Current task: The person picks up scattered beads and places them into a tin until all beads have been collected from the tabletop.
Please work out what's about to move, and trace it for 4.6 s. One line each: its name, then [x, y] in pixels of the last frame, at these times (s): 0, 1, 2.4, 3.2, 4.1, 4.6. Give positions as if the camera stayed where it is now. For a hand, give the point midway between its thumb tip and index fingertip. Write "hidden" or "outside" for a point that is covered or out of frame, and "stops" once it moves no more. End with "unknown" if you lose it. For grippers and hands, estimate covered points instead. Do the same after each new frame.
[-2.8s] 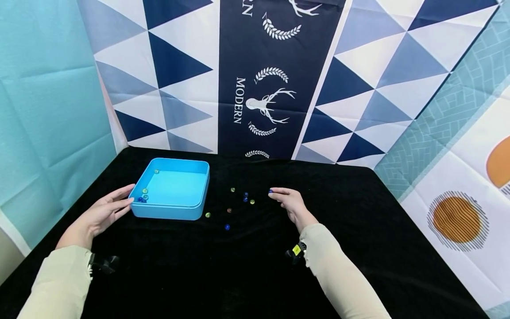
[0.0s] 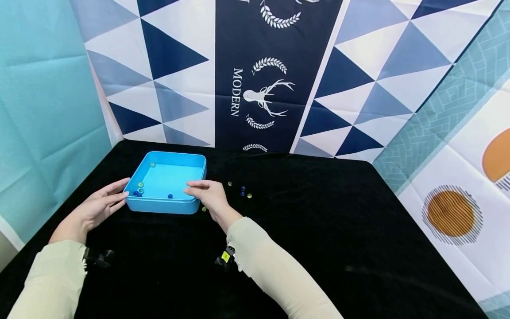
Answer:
right hand: [193, 187] [216, 197] [257, 190] [256, 196] [258, 191] [256, 190]

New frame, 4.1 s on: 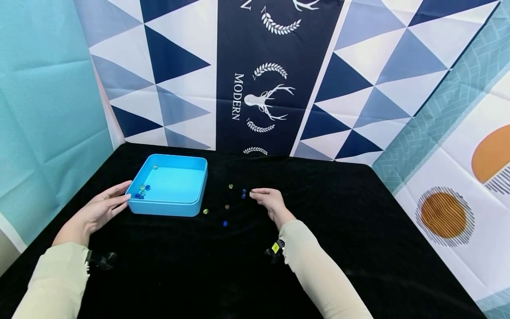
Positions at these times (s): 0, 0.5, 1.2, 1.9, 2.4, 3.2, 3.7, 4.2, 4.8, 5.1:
yellow-green glass bead: [252, 193] [249, 193] [237, 193] [210, 191] [195, 188] [182, 187] [154, 170] stops
right hand: [259, 193] [256, 193] [245, 192] [218, 190] [202, 188] [190, 186] [194, 189] [209, 196] [234, 200] [245, 199]

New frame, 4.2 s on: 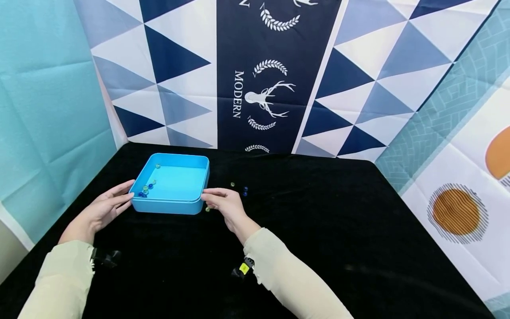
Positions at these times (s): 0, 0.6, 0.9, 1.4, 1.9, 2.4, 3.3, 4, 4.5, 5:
dark teal-blue glass bead: [245, 189] [245, 189] [245, 189] [245, 189] [245, 189] [245, 189] [246, 188] [249, 187] [243, 190] [235, 192]
right hand: [210, 194] [235, 198] [246, 197] [253, 190] [255, 184] [254, 185] [253, 188] [257, 186] [251, 190] [242, 193]

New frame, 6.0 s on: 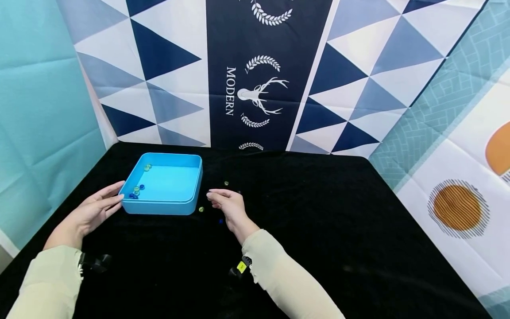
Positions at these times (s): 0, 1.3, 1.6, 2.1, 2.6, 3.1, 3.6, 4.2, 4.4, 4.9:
dark teal-blue glass bead: [209, 192] [185, 186] [178, 183] [173, 185] [144, 176] stops
right hand: [217, 193] [192, 186] [186, 183] [179, 184] [180, 188] [191, 194] [212, 199] [235, 196] [239, 193] [242, 189]

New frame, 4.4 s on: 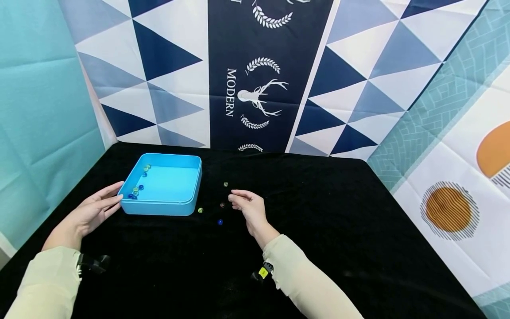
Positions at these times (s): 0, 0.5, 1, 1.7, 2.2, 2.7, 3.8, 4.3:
blue glass bead: hidden hidden hidden [237, 193] [236, 193] [233, 191] [206, 189] [194, 188]
right hand: [239, 194] [241, 190] [241, 190] [243, 193] [243, 192] [241, 190] [212, 191] [199, 189]

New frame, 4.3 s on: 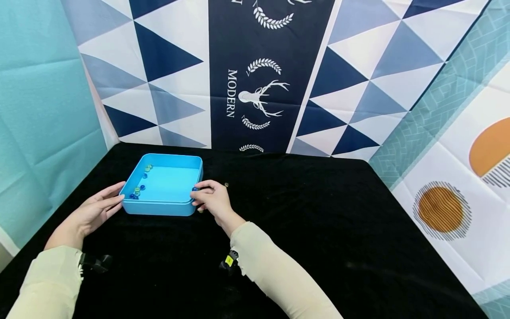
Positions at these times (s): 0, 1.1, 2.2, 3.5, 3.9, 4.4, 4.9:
blue glass bead: [195, 189] [145, 180] stops
right hand: [200, 190] [192, 190] [214, 196] [234, 185] [234, 183] [234, 181] [232, 185]

